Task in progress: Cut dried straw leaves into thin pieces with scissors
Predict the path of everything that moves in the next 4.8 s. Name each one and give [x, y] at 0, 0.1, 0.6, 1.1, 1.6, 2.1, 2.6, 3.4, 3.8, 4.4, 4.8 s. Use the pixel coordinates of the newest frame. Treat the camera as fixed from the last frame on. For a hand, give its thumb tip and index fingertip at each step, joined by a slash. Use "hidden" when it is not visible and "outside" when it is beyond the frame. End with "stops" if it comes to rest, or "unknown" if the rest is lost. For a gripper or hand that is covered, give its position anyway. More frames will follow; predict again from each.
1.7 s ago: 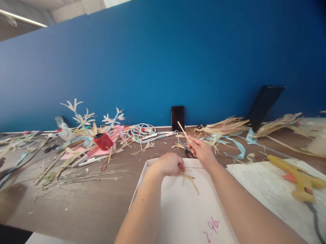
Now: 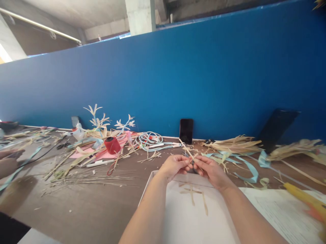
thin wooden stick: [186, 149] [187, 148] [182, 154] [191, 143] [182, 153] [186, 153] [196, 143] [194, 143] [182, 154] [191, 145] [190, 146]
short dried straw strip: [194, 157] [193, 157] [191, 155] [189, 155] [188, 158] [188, 153] [185, 153] [186, 153] [184, 152] hidden hidden
left hand: [191, 161]/[191, 162] [190, 159]/[190, 161] [188, 161]/[189, 162] [186, 159]/[186, 162] [186, 158]/[186, 160] [185, 157]/[186, 159] [185, 158]/[185, 160] [184, 158]/[185, 160] [184, 158]/[184, 160] [172, 180]/[172, 182] [183, 179]/[188, 181]
right hand: [195, 160]/[192, 160] [195, 158]/[193, 161] [190, 161]/[187, 158] [197, 154]/[196, 148] [188, 160]/[184, 155] [193, 159]/[189, 150] [199, 153]/[198, 147] [198, 154]/[197, 148] [189, 160]/[185, 155] [196, 155]/[194, 150] [195, 155]/[193, 151]

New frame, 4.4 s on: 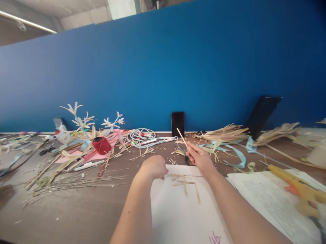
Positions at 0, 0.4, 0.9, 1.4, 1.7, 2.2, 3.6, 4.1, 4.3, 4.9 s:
thin wooden stick: [182, 138] [182, 139] [181, 140] [181, 139] [180, 139] [183, 137] [173, 148] [181, 139] [174, 148] [174, 148]
short dried straw strip: [185, 188] [185, 188] [183, 189] [180, 173] [178, 165] [175, 153] [177, 149] stops
left hand: [165, 174]/[165, 176] [175, 172]/[180, 174] [184, 181]/[183, 181] [179, 186]/[180, 184] [176, 192]/[176, 186] [176, 157]/[174, 157] [179, 155]/[179, 156] stops
right hand: [188, 147]/[186, 142] [187, 148]/[185, 144] [186, 148]/[183, 147] [187, 148]/[183, 147] [186, 148]/[183, 147] [188, 148]/[185, 144] [180, 155]/[176, 150] [188, 148]/[187, 140] [182, 155]/[178, 150] [183, 155]/[178, 150]

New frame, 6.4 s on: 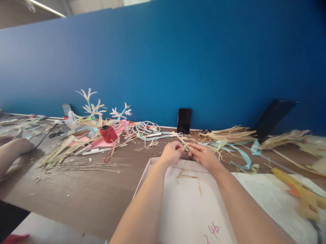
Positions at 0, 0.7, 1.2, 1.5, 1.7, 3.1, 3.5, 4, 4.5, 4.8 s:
thin wooden stick: [183, 142] [191, 135] [189, 135] [190, 134] [190, 134] [190, 134] [182, 138] [185, 135] [185, 135] [181, 141]
left hand: [184, 148]/[183, 151] [173, 165]/[175, 164] [177, 177]/[179, 173] [173, 172]/[176, 171] [168, 167]/[171, 165] [182, 147]/[180, 147] [185, 149]/[184, 148] [184, 149]/[182, 147] [183, 147]/[184, 147] [184, 147]/[186, 148]
right hand: [190, 147]/[186, 143] [195, 144]/[193, 139] [194, 144]/[191, 141] [195, 144]/[191, 142] [195, 144]/[191, 142] [196, 144]/[192, 140] [190, 147]/[186, 144] [191, 145]/[188, 143] [191, 145]/[188, 142] [188, 148]/[184, 143]

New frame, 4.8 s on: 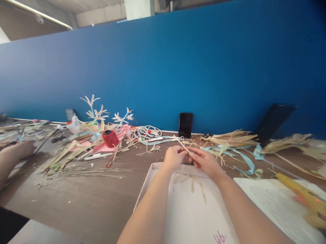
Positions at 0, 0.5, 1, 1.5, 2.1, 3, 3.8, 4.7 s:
thin wooden stick: [183, 146] [183, 146] [182, 146] [180, 145] [182, 146] [182, 146] [182, 147] [204, 136]
right hand: [190, 153]/[186, 147] [189, 152]/[186, 148] [189, 153]/[186, 148] [189, 153]/[184, 148] [189, 153]/[187, 145] [189, 154]/[185, 150] [189, 154]/[185, 151] [198, 148]/[199, 149]

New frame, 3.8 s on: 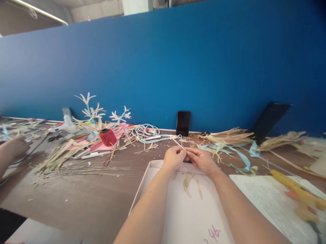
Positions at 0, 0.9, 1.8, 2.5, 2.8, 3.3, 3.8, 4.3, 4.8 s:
thin wooden stick: [179, 145] [201, 134] [188, 135] [180, 145] [186, 137] [180, 145] [185, 138] stops
left hand: [182, 152]/[185, 156] [184, 150]/[185, 153] [184, 145]/[183, 147] [183, 150]/[183, 154] [181, 150]/[181, 153] [183, 150]/[182, 154] [175, 168]/[176, 167] [182, 172]/[185, 174] [181, 173]/[184, 174]
right hand: [186, 152]/[182, 148] [195, 146]/[196, 147] [194, 145]/[187, 143] [187, 151]/[183, 146] [193, 146]/[191, 141] [187, 151]/[184, 147] [192, 147]/[189, 142] [191, 148]/[188, 144] [191, 148]/[188, 145]

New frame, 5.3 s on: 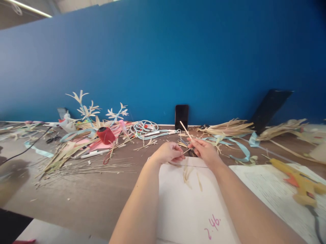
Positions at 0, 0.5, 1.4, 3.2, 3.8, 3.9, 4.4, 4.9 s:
thin wooden stick: [186, 131] [187, 132] [190, 131] hidden [178, 135] [184, 130] [178, 140] [183, 133]
short dried straw strip: [186, 151] [185, 149] [186, 147] [181, 138] [182, 142] stops
left hand: [184, 153]/[182, 153] [184, 150]/[183, 150] [184, 150]/[184, 151] [179, 144]/[180, 144] stops

